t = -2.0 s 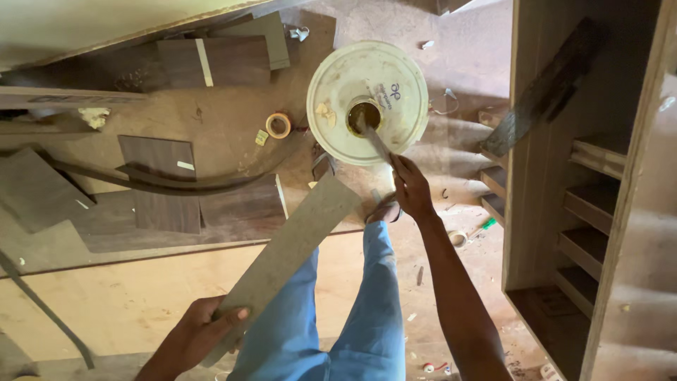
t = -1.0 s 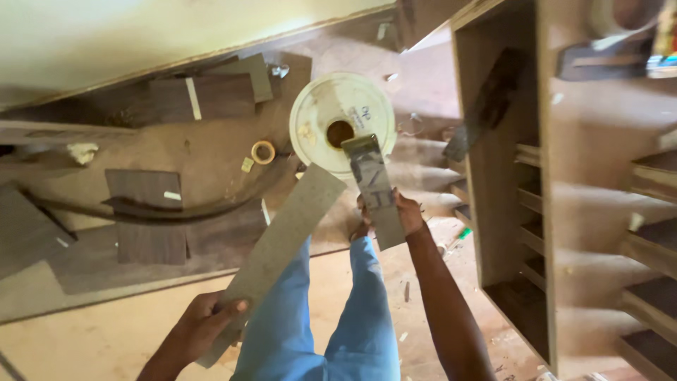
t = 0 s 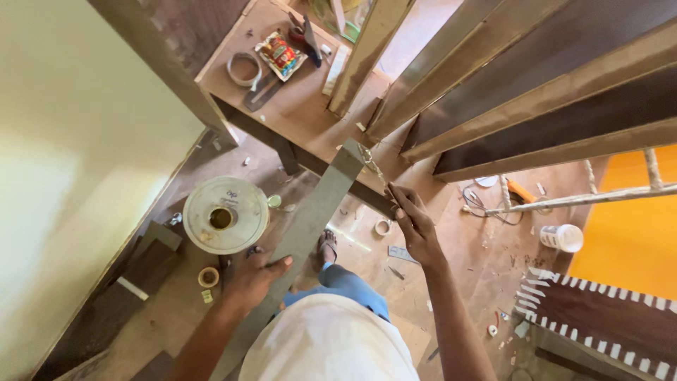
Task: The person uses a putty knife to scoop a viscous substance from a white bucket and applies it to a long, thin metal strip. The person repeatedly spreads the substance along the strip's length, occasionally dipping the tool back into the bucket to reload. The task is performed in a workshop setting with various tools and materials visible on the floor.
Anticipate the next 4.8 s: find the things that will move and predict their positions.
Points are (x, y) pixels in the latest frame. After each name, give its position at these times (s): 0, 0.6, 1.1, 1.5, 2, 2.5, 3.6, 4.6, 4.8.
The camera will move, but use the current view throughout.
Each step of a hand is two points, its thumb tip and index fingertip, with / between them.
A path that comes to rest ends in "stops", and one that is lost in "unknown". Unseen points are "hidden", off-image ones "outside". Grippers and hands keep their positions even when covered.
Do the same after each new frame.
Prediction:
long grey laminate strip: (288, 254) (305, 240) (312, 235) (315, 239) (309, 241) (308, 243) (320, 237) (309, 243) (312, 240)
short flat glue spreader: (381, 180) (381, 194) (373, 211) (393, 227) (375, 221) (386, 183) (426, 174) (434, 185) (421, 193)
left hand: (292, 257)/(294, 256) (305, 250)/(319, 249) (315, 231)/(327, 245) (318, 232)/(324, 247) (313, 232)/(320, 251) (313, 239)/(319, 257) (317, 252)/(323, 264) (309, 247)/(316, 259) (311, 246)/(319, 258)
right hand: (397, 210)/(391, 186) (391, 222)/(389, 197) (382, 243)/(379, 218) (405, 229)/(386, 223) (399, 252)/(389, 221) (403, 214)/(401, 179) (429, 190)/(427, 166) (436, 207)/(444, 183) (425, 211)/(424, 190)

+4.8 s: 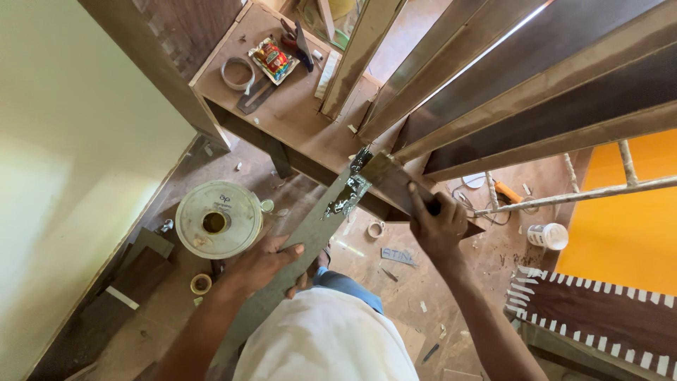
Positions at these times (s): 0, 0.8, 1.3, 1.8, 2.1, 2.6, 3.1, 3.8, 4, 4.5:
long grey laminate strip: (304, 241) (304, 230) (291, 239) (287, 247) (294, 241) (287, 244) (286, 250) (285, 252) (294, 240) (293, 247)
short flat glue spreader: (410, 190) (390, 225) (408, 211) (389, 196) (375, 214) (390, 194) (364, 178) (344, 208) (337, 209) (368, 181)
left hand: (302, 247)/(311, 259) (298, 240)/(292, 218) (286, 252)/(289, 254) (288, 247)/(298, 256) (294, 246)/(287, 235) (281, 256)/(285, 246) (288, 247)/(298, 260) (293, 248)/(302, 264) (291, 244)/(303, 256) (299, 246)/(304, 257)
right hand: (415, 207)/(413, 187) (392, 204)/(377, 204) (409, 211)/(392, 204) (389, 196)/(377, 187) (377, 202)/(360, 198) (389, 197)/(377, 189) (385, 200)/(367, 169) (370, 231)/(339, 204) (371, 234)/(344, 207) (390, 202)/(366, 175)

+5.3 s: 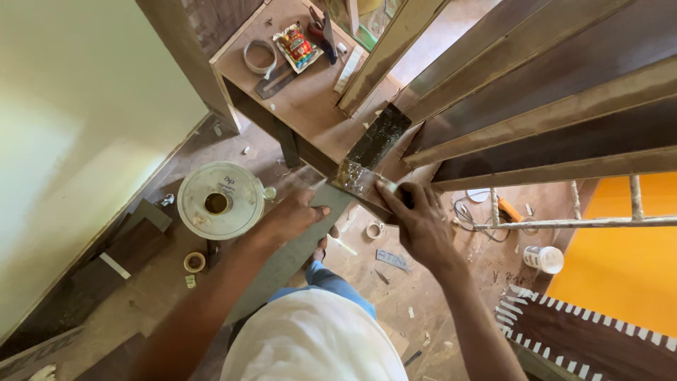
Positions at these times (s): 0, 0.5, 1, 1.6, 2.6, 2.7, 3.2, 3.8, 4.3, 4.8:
long grey laminate strip: (322, 208) (307, 219) (316, 213) (330, 204) (294, 223) (294, 225) (304, 209) (311, 205) (317, 204) (321, 212)
short flat glue spreader: (379, 192) (370, 208) (367, 212) (374, 199) (374, 216) (382, 228) (365, 258) (385, 143) (373, 188) (372, 166)
left hand: (330, 209)/(335, 206) (324, 199)/(332, 202) (331, 194)/(336, 202) (305, 230)/(308, 246) (292, 225)/(287, 234) (291, 226)/(290, 231) (295, 222)/(296, 231) (299, 221)/(302, 231) (300, 221)/(305, 230) (309, 222)/(312, 237)
right hand: (402, 215)/(379, 186) (393, 242)/(378, 208) (348, 216)/(352, 210) (348, 205)/(356, 201) (376, 213)/(369, 201) (380, 217)/(368, 211) (358, 247)/(351, 254) (401, 166)/(383, 136) (382, 203)/(369, 176) (390, 189)/(374, 164)

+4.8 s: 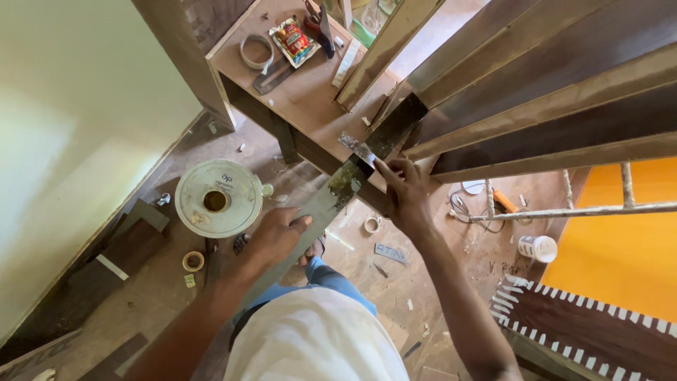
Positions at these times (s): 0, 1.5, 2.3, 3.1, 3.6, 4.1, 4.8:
long grey laminate strip: (323, 208) (315, 214) (313, 209) (307, 213) (309, 207) (318, 191) (317, 196)
short flat glue spreader: (372, 161) (335, 193) (338, 211) (349, 191) (356, 211) (337, 224) (327, 224)
left hand: (310, 219)/(314, 233) (313, 220)/(313, 234) (304, 219)/(309, 227) (315, 199)/(306, 208) (326, 180)/(325, 183) (344, 157)/(341, 166) (344, 153)/(345, 155)
right hand: (391, 184)/(375, 159) (362, 219)/(335, 193) (359, 228)/(340, 208) (357, 202)/(348, 186) (359, 209)/(349, 201) (341, 221)/(332, 211) (328, 221)/(323, 217)

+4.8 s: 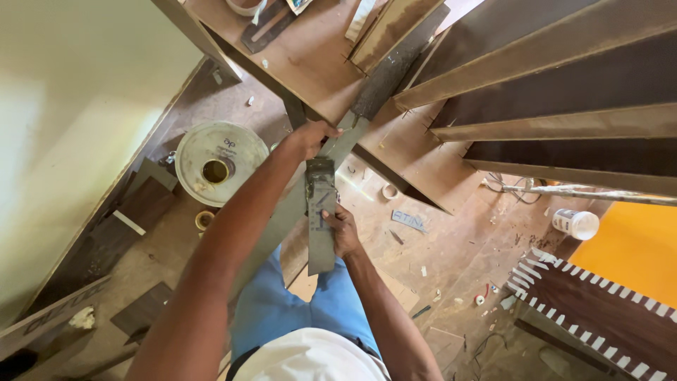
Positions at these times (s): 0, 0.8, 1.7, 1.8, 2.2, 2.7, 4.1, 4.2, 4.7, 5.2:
long grey laminate strip: (312, 180) (306, 193) (306, 190) (308, 188) (308, 198) (304, 207) (302, 210) (300, 211) (307, 207) (307, 205)
short flat glue spreader: (322, 215) (324, 214) (333, 222) (352, 224) (371, 153) (345, 176) (356, 256) (362, 263) (388, 141) (371, 143)
left hand: (344, 129)/(346, 129) (323, 133)/(320, 136) (280, 217)/(273, 232) (278, 220)/(273, 233) (277, 233)/(274, 248) (280, 237)/(282, 252) (284, 234)/(292, 249) stops
right hand: (323, 212)/(317, 207) (324, 212)/(319, 206) (336, 220)/(331, 212) (355, 225)/(349, 217) (382, 165)/(374, 147) (364, 186)/(346, 172) (347, 251)/(350, 254) (357, 256)/(356, 259) (398, 164)/(395, 138) (388, 165)/(379, 144)

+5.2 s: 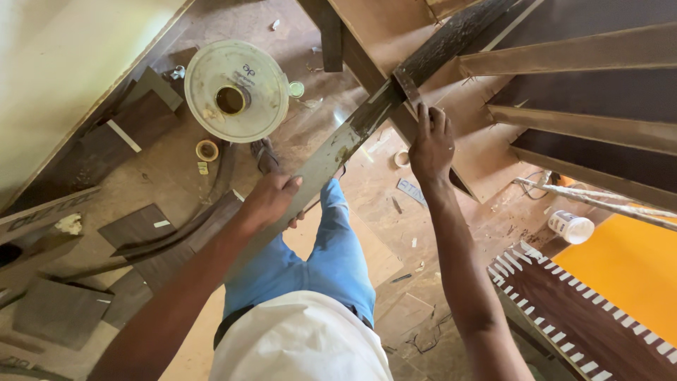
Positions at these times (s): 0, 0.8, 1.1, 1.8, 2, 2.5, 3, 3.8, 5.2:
long grey laminate strip: (332, 153) (328, 153) (333, 156) (337, 159) (339, 161) (344, 164) (340, 162) (334, 162) (329, 169)
short flat glue spreader: (414, 101) (354, 144) (405, 111) (373, 165) (370, 183) (432, 127) (389, 178) (369, 141) (357, 208)
left hand: (301, 179)/(306, 193) (303, 176)/(308, 196) (304, 181)/(310, 197) (304, 185)/(314, 198) (307, 187)/(314, 202) (307, 190)/(311, 204) (305, 189)/(311, 204) (301, 188)/(305, 203) (298, 193)/(306, 210)
right hand: (425, 130)/(422, 104) (375, 169)/(363, 145) (413, 136)/(412, 124) (380, 172)/(378, 163) (375, 186)/(376, 195) (424, 137)/(423, 135) (388, 186)/(388, 189) (375, 173)/(381, 148) (372, 233)/(361, 215)

